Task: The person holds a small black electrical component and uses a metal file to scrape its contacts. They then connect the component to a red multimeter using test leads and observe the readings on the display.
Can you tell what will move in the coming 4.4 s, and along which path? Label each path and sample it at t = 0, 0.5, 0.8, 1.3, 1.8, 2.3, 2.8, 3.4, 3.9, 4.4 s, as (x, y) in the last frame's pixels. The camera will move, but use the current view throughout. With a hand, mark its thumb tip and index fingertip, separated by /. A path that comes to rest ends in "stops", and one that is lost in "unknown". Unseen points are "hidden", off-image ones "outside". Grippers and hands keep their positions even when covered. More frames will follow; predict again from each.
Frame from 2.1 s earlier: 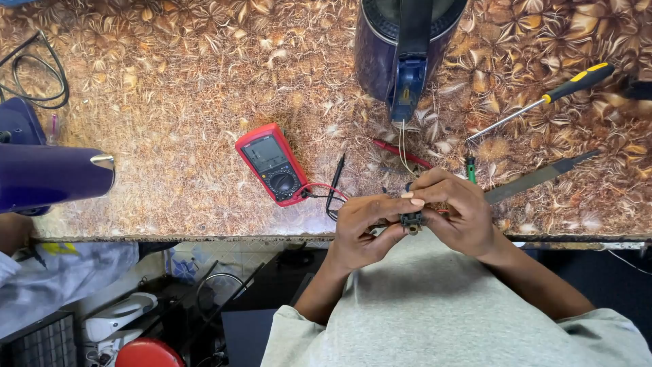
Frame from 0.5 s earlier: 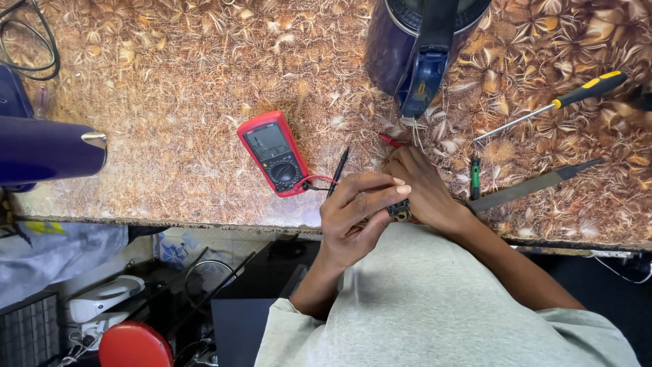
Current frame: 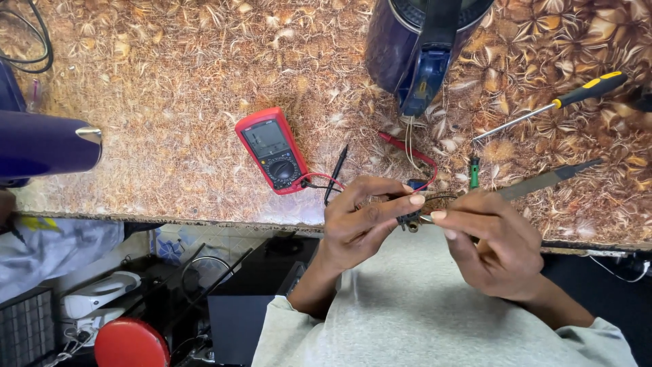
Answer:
small black electrical switch component: (410, 218) (414, 222) (417, 223) (416, 220) (418, 221) (418, 222) (418, 224) (415, 224) (418, 222) (428, 231)
left hand: (398, 210)/(413, 201) (399, 211)/(417, 202) (406, 212)/(421, 203) (403, 216)/(418, 200) (404, 216)/(421, 203) (405, 216)/(420, 203) (407, 215)/(419, 204) (403, 221)/(415, 205) (407, 220)/(419, 204) (415, 226)/(428, 211)
right hand: (449, 225)/(441, 216) (452, 225)/(439, 218) (449, 225)/(438, 217) (452, 220)/(437, 217) (451, 226)/(440, 219) (450, 226)/(439, 218) (451, 222)/(435, 220) (451, 221)/(431, 223) (453, 220)/(435, 222) (462, 236)/(450, 228)

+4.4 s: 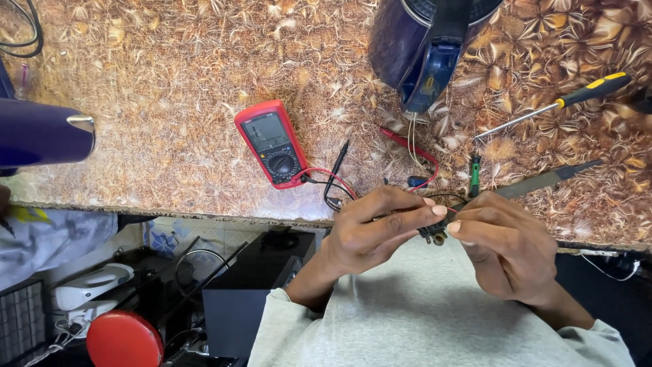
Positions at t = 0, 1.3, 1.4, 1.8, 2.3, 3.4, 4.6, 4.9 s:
small black electrical switch component: (433, 230) (434, 244) (433, 243) (431, 240) (443, 247) (453, 254) (453, 261) (453, 261)
left hand: (420, 225)/(433, 210) (420, 232)/(435, 222) (419, 232)/(433, 222) (417, 227)/(430, 219) (424, 238)/(440, 225) (437, 241)/(452, 231) (441, 250)/(452, 234) (442, 249)/(453, 235)
right hand: (467, 237)/(455, 228) (469, 251)/(453, 242) (469, 249)/(453, 243) (467, 244)/(450, 243) (487, 249)/(473, 244) (482, 265)/(469, 257) (479, 273)/(471, 265) (477, 278)/(472, 269)

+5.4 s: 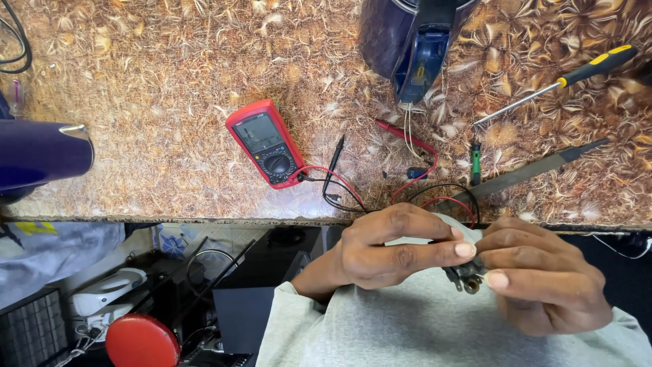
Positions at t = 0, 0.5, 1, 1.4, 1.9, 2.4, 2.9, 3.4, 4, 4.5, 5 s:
small black electrical switch component: (465, 273) (448, 267) (449, 270) (455, 270) (465, 273) (461, 264) (466, 262) (455, 247) (455, 244) (452, 246) (457, 259)
small thin metal scraping blade: hidden (513, 281) (472, 280) (472, 274) (480, 271) hidden hidden hidden hidden hidden hidden
left hand: (440, 251)/(460, 248) (437, 242)/(444, 242) (439, 248)/(448, 246) (430, 244)/(451, 247) (427, 247)/(458, 254) (425, 239)/(457, 243) (426, 236)/(459, 244) (433, 228)/(448, 230) (434, 234)/(447, 226) (431, 230)/(445, 230) (438, 239)/(454, 238)
right hand: (498, 283)/(493, 273) (554, 309)/(523, 292) (504, 305)/(490, 286) (497, 289)/(487, 276) (528, 285)/(491, 279) (511, 273)/(484, 269) (517, 262)/(487, 258) (504, 253)/(476, 248) (489, 262)/(477, 247) (506, 259)/(481, 245) (515, 258)/(482, 253)

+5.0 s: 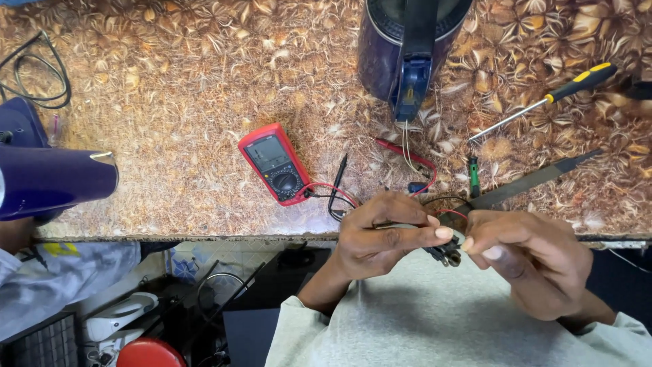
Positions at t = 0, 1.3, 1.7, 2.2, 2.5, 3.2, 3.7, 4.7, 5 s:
small black electrical switch component: (444, 251) (441, 257) (441, 254) (450, 255) (454, 255) (467, 256) (474, 252) (481, 248) (480, 249)
small thin metal scraping blade: hidden hidden hidden (461, 255) (468, 256) (486, 257) (494, 248) (494, 238) (491, 242)
left hand: (427, 235)/(439, 231) (410, 240)/(436, 242) (410, 238)/(436, 238) (421, 242)/(441, 239) (422, 246)/(443, 241) (439, 253)/(454, 244) (450, 254)/(462, 245) (454, 251)/(470, 240) (451, 250)/(468, 240)
right hand: (496, 248)/(468, 246) (484, 260)/(460, 259) (484, 261)/(464, 259) (499, 269)/(465, 260) (500, 270)/(473, 261) (513, 268)/(495, 258) (522, 256)/(505, 255) (526, 234)/(507, 244) (524, 235)/(502, 248)

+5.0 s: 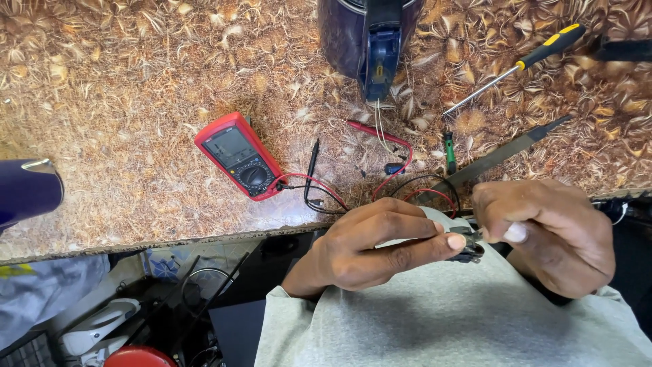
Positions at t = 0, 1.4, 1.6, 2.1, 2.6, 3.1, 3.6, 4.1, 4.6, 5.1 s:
small thin metal scraping blade: (476, 236) (491, 244) (486, 245) (482, 240) (480, 236) (483, 226) (491, 231) (489, 239) (487, 244) (490, 247)
left hand: (436, 249)/(454, 239) (451, 247)/(463, 240) (452, 243)/(460, 239) (444, 240)/(453, 233) (433, 237)/(445, 231) (434, 229)/(448, 225) (430, 231)/(447, 222) (437, 238)/(456, 231) stops
right hand: (511, 226)/(488, 240) (533, 256)/(499, 252) (531, 261)/(498, 252) (491, 249)/(492, 239) (486, 242)/(488, 233) (512, 234)/(500, 223) (526, 233)/(513, 228) (523, 248)/(503, 237) (527, 252)/(508, 243) (528, 254)/(510, 244)

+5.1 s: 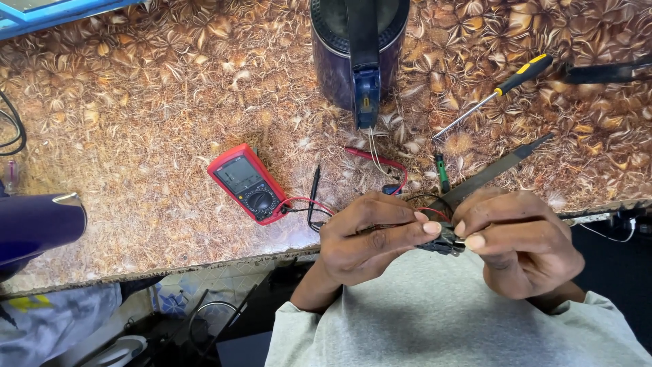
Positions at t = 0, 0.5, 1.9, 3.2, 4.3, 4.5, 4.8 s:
right hand: (492, 245)/(477, 239) (500, 249)/(489, 245) (498, 243)/(493, 237) (496, 252)/(485, 245) (495, 245)/(485, 238) (492, 245)/(480, 241) (499, 250)/(491, 245)

